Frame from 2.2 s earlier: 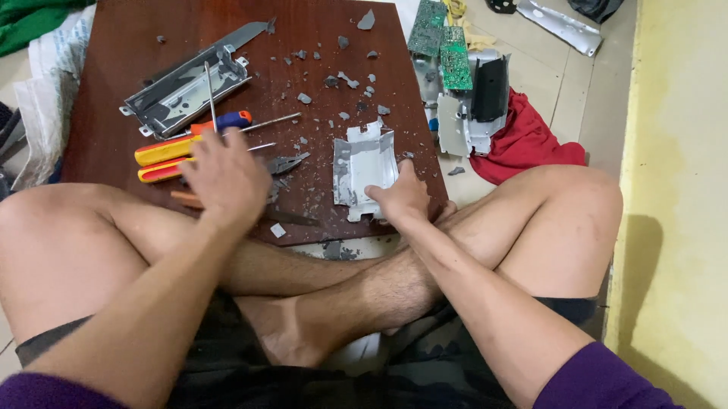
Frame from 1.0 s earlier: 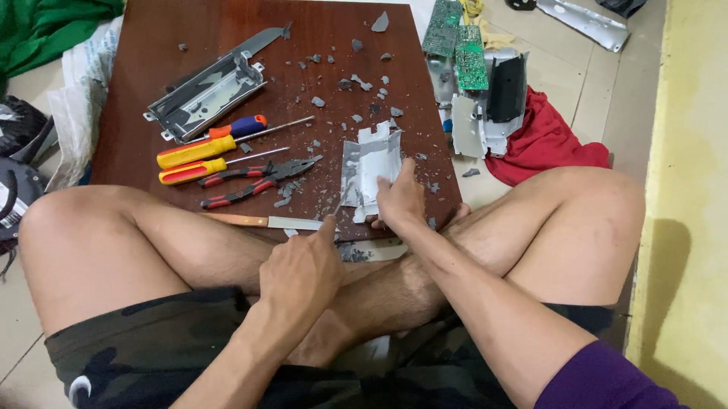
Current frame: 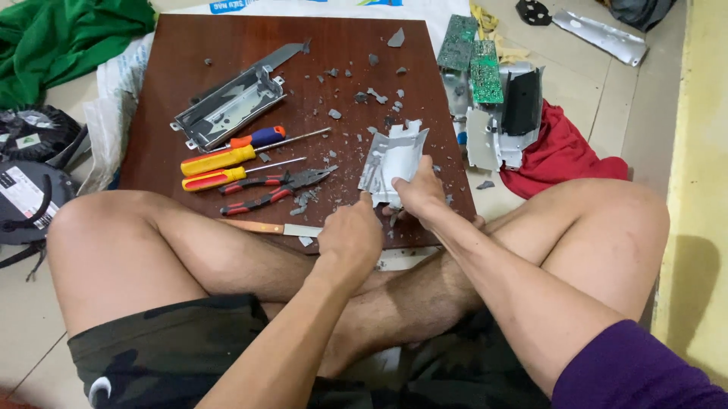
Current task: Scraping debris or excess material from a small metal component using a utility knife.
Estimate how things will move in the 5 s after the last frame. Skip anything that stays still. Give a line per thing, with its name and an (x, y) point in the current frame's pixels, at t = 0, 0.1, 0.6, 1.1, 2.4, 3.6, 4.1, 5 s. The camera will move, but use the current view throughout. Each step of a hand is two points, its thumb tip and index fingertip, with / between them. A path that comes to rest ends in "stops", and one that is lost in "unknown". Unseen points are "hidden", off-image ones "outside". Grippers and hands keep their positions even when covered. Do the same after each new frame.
bent silver metal casing with white lining: (392, 162) (396, 161) (400, 152) (381, 183) (401, 189) (398, 191) (402, 181) (411, 181)
long screwdriver with dark blue handle: (369, 191) (373, 187) (386, 160) (361, 205) (382, 201) (369, 202) (386, 187) (392, 182)
left hand: (365, 225)/(363, 200) (368, 225)/(366, 199) (387, 182)/(382, 170) (356, 240)/(352, 213) (376, 242)/(374, 210) (360, 242)/(360, 210) (387, 225)/(380, 197) (388, 199)/(382, 202)
right hand: (394, 180)/(417, 165) (394, 177)/(417, 164) (400, 184)/(422, 171) (392, 172)/(416, 172) (402, 186)/(424, 180) (401, 189)/(423, 187) (406, 190)/(421, 188) (409, 192)/(428, 190)

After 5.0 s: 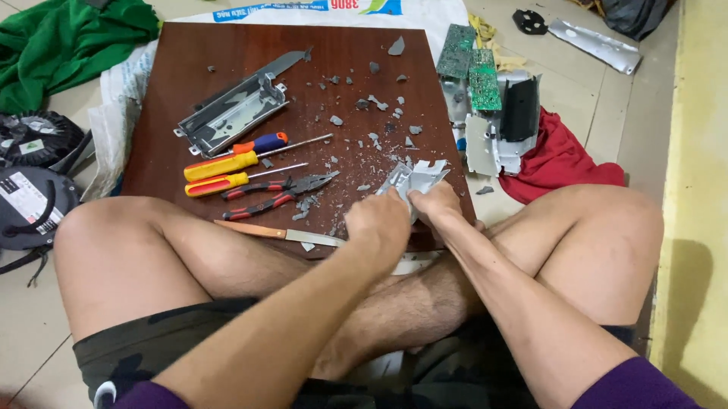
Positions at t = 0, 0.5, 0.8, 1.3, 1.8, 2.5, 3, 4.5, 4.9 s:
bent silver metal casing with white lining: (413, 184) (414, 187) (410, 186) (413, 193) (413, 187) (401, 217) (404, 220) (399, 215) (397, 217)
long screwdriver with dark blue handle: (395, 185) (394, 190) (394, 187) (391, 185) (404, 193) (362, 222) (361, 222) (353, 240) (351, 237)
left hand: (391, 202)/(384, 205) (385, 224)/(385, 205) (380, 219)/(386, 195) (387, 210)/(397, 213) (394, 224)/(396, 199) (352, 252)/(354, 228) (354, 251)/(356, 229) (337, 276)/(347, 245) (339, 275)/(346, 244)
right hand: (412, 196)/(430, 194) (416, 196)/(432, 194) (411, 196)/(429, 194) (411, 195)/(431, 195) (417, 196)/(432, 197) (402, 194)/(417, 155) (400, 182)/(398, 174) (385, 206)/(393, 173) (382, 206)/(391, 178)

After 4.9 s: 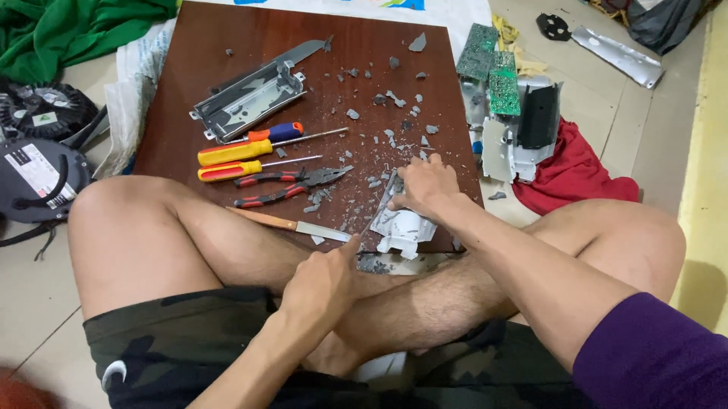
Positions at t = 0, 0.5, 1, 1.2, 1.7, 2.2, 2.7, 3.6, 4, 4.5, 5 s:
bent silver metal casing with white lining: (405, 217) (405, 214) (403, 226) (411, 225) (403, 226) (403, 222) (399, 224) (399, 230) (401, 229) (404, 236) (393, 237)
long screwdriver with dark blue handle: (362, 233) (369, 223) (377, 194) (374, 199) (369, 201) (361, 237) (360, 238) (366, 228) (366, 227) (384, 213) (335, 232)
left hand: (349, 269)/(356, 240) (357, 264)/(364, 231) (366, 223)/(373, 197) (366, 229)/(369, 205) (365, 226)/(363, 208) (343, 265)/(355, 248) (341, 279)/(353, 249) (354, 270)/(355, 237) (354, 261)/(361, 233) (373, 244)/(379, 218) (335, 241)/(338, 225)
right hand: (391, 205)/(401, 178) (398, 204)/(405, 178) (398, 208)/(399, 186) (395, 209)/(404, 183) (377, 199)/(400, 182) (395, 207)/(406, 187) (390, 208)/(398, 180) (395, 212)/(398, 187) (395, 212)/(399, 185) (397, 214)/(399, 186) (381, 195)/(395, 186)

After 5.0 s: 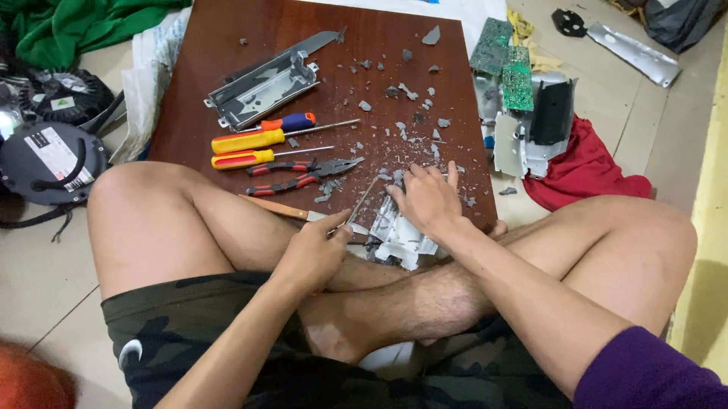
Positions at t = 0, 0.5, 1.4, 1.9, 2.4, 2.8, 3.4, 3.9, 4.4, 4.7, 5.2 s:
bent silver metal casing with white lining: (404, 229) (404, 227) (401, 227) (402, 230) (400, 229) (397, 229) (400, 228) (402, 227) (385, 216) (382, 207) (384, 206)
long screwdriver with dark blue handle: (347, 223) (360, 219) (376, 215) (373, 219) (368, 223) (369, 217) (366, 200) (326, 157) (302, 146) stops
left hand: (347, 231)/(351, 216) (357, 239)/(362, 225) (369, 255)/(371, 220) (359, 255)/(367, 226) (357, 263)/(357, 230) (354, 248)/(364, 223) (360, 221)/(362, 207) (312, 182)/(320, 158) (324, 222)/(332, 204) (320, 222)/(326, 213) (324, 220)/(333, 215)
right hand: (394, 187)/(407, 179) (405, 188)/(404, 177) (391, 209)/(403, 192) (391, 210)/(404, 190) (389, 213)/(402, 185) (390, 209)/(400, 186) (391, 197)/(402, 191) (399, 182)/(406, 181) (401, 167)/(405, 173) (415, 152)/(417, 158) (400, 168)/(401, 164)

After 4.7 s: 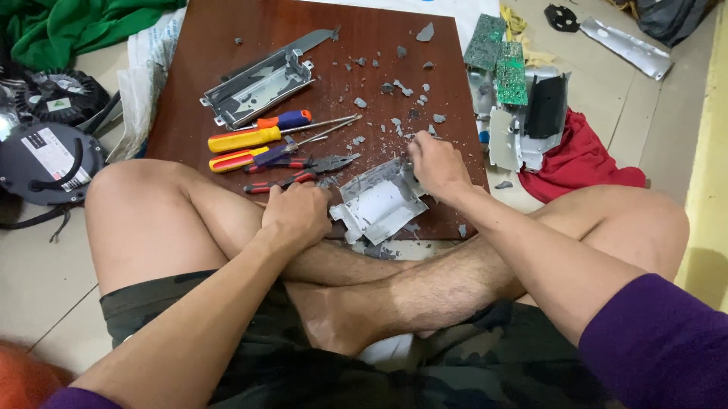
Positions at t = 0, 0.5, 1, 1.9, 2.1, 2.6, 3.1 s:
bent silver metal casing with white lining: (380, 202) (381, 201) (379, 199) (389, 195) (390, 195) (398, 192) (403, 184)
knife with orange wooden handle: (260, 204) (260, 204) (260, 204) (266, 186) (272, 192) (272, 184) (282, 187)
left hand: (318, 218)/(324, 209) (323, 216)/(331, 211) (317, 211)/(326, 211) (346, 184)/(329, 187) (354, 188)/(337, 197) (347, 176)/(330, 180) (355, 192)/(338, 197)
right hand: (411, 148)/(413, 153) (397, 163)/(397, 160) (424, 157)/(434, 141) (411, 196)/(417, 187) (412, 196)/(420, 184) (403, 202)/(419, 188) (408, 185)/(425, 168)

